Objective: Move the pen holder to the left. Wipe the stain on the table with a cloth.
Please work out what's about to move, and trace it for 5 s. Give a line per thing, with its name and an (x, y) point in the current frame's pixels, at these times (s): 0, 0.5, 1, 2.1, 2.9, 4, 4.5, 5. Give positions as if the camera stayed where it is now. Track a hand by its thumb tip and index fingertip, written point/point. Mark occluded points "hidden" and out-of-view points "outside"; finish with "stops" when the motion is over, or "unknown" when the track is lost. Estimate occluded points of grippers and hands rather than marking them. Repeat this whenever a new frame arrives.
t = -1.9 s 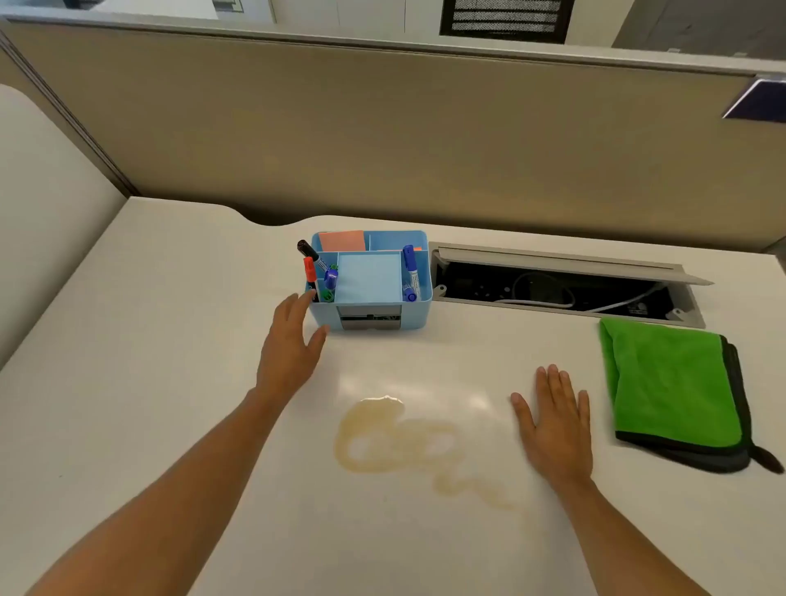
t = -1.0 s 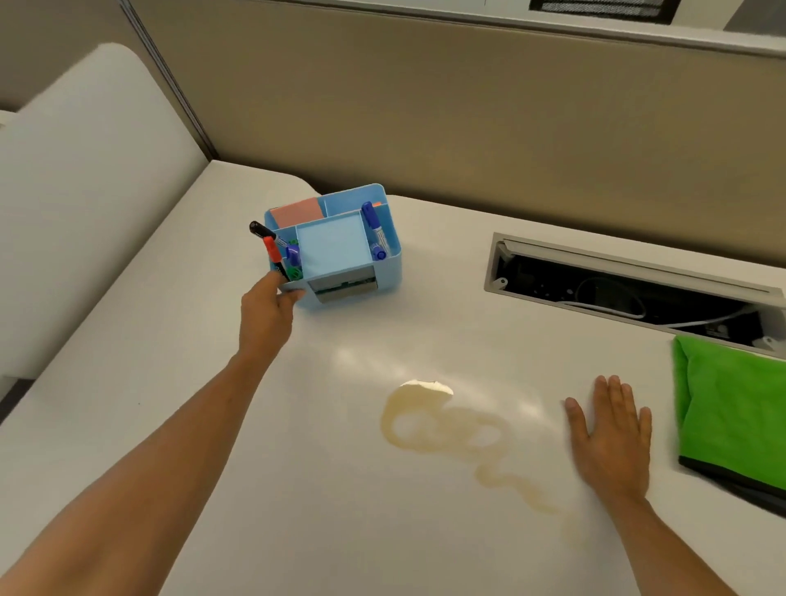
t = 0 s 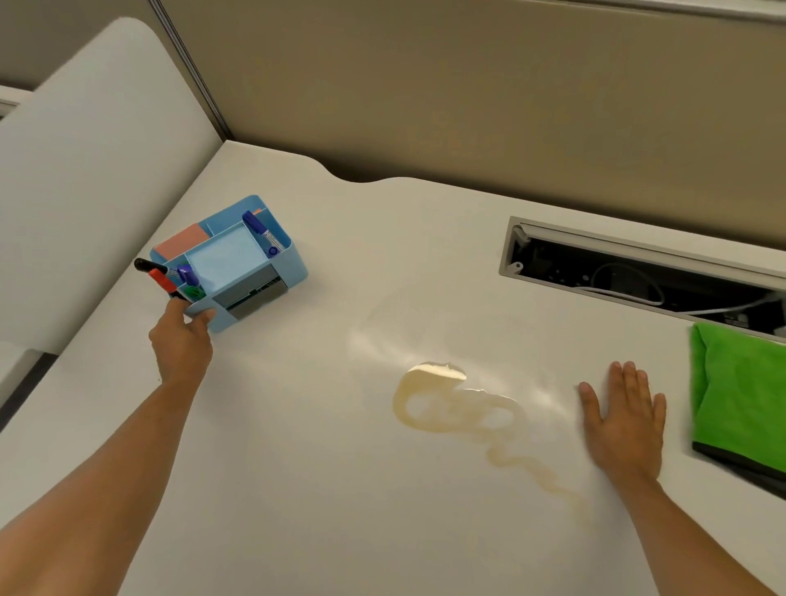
green cloth with black trim: (745, 406) (745, 406) (745, 406) (747, 431) (578, 468) (606, 407) (466, 337) (452, 315)
left hand: (209, 309)/(197, 299) (293, 331)/(261, 315) (387, 383)/(381, 358) (383, 382)/(380, 356) (383, 383)/(380, 357) (373, 381)/(379, 356) stops
right hand: (588, 389)/(619, 369) (588, 389)/(620, 367) (591, 390)/(622, 366) (708, 460)/(716, 451) (518, 487)/(520, 452) (543, 407)/(548, 381) (429, 376)/(422, 341) (415, 350)/(406, 319)

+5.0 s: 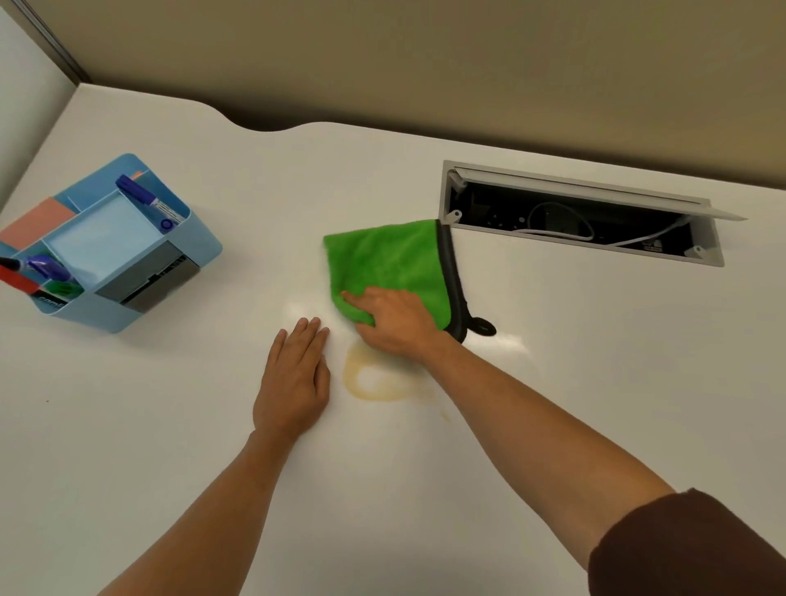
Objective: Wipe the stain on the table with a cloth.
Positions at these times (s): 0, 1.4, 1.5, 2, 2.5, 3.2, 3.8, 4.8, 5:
green cloth with black trim: (394, 275) (493, 387) (510, 378) (395, 353) (404, 359) (341, 305) (384, 260) (460, 385) (476, 393)
left hand: (318, 359)/(323, 328) (318, 358)/(322, 330) (318, 358)/(322, 330) (306, 347)/(309, 317) (470, 363)/(431, 315) (378, 302)/(362, 263) (411, 269)/(418, 233) (495, 394)/(500, 348) (514, 396)/(515, 351)
right hand: (359, 318)/(346, 285) (447, 409)/(444, 373) (456, 387)/(458, 354) (343, 388)/(344, 342) (560, 348)/(565, 330) (560, 338)/(570, 312) (560, 337)/(571, 311) (556, 352)/(560, 341) (552, 379)/(532, 396)

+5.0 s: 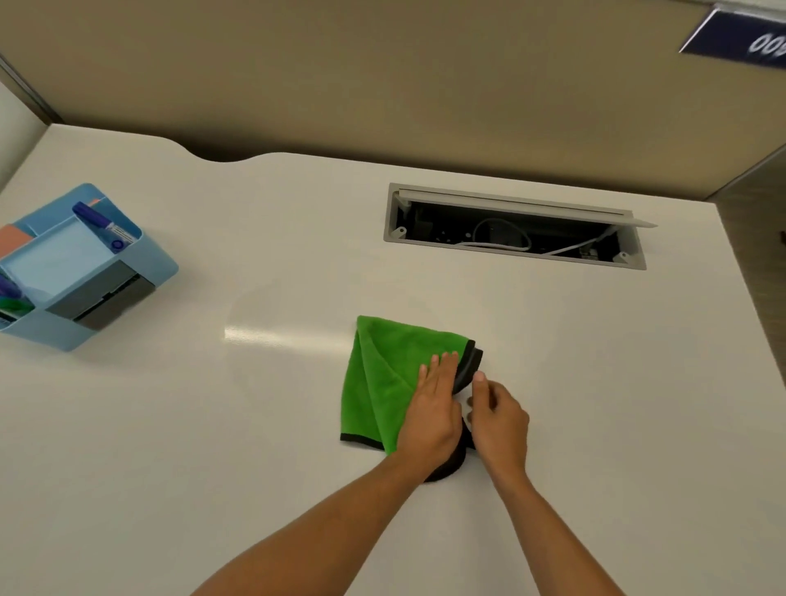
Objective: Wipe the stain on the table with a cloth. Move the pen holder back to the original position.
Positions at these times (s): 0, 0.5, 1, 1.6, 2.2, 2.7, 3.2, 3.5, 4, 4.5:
green cloth with black trim: (405, 388) (402, 393) (508, 359) (595, 335) (594, 332) (591, 329) (594, 321) (586, 322) stops
left hand: (449, 394)/(450, 351) (288, 366)/(291, 355) (266, 371)/(261, 359) (270, 371)/(262, 356) (270, 370)/(264, 355) (269, 371)/(263, 355) (268, 370)/(264, 355) (264, 370)/(264, 354) (140, 326)/(118, 303) (7, 315)/(11, 330)
right hand: (480, 374)/(467, 393) (417, 395)/(448, 380) (530, 352)/(563, 320) (617, 326)/(641, 311) (615, 321)/(665, 304) (532, 339)/(568, 309) (539, 330)/(567, 302) (473, 315)/(499, 286) (454, 311)/(467, 290) (454, 312)/(467, 290)

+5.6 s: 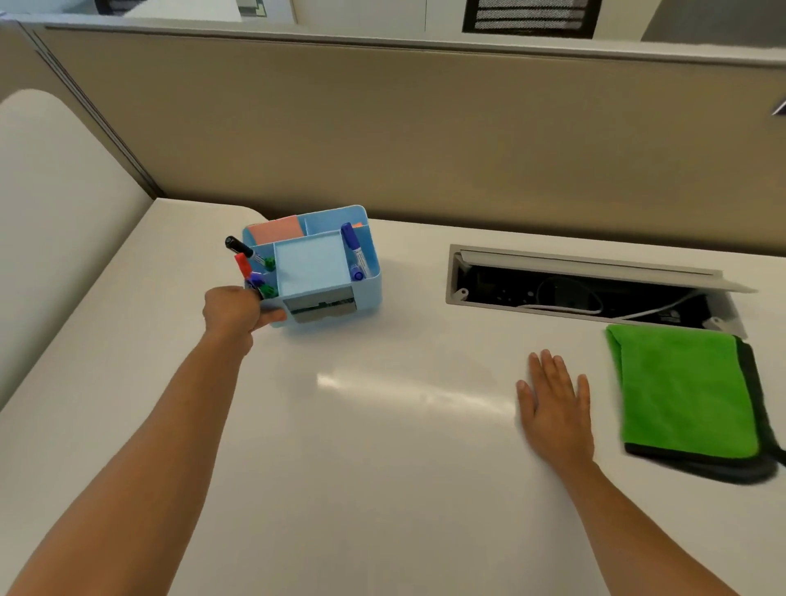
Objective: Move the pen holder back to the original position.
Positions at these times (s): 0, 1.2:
light blue pen holder: (312, 265) (395, 275)
left hand: (262, 297)/(261, 294) (319, 288)/(323, 305)

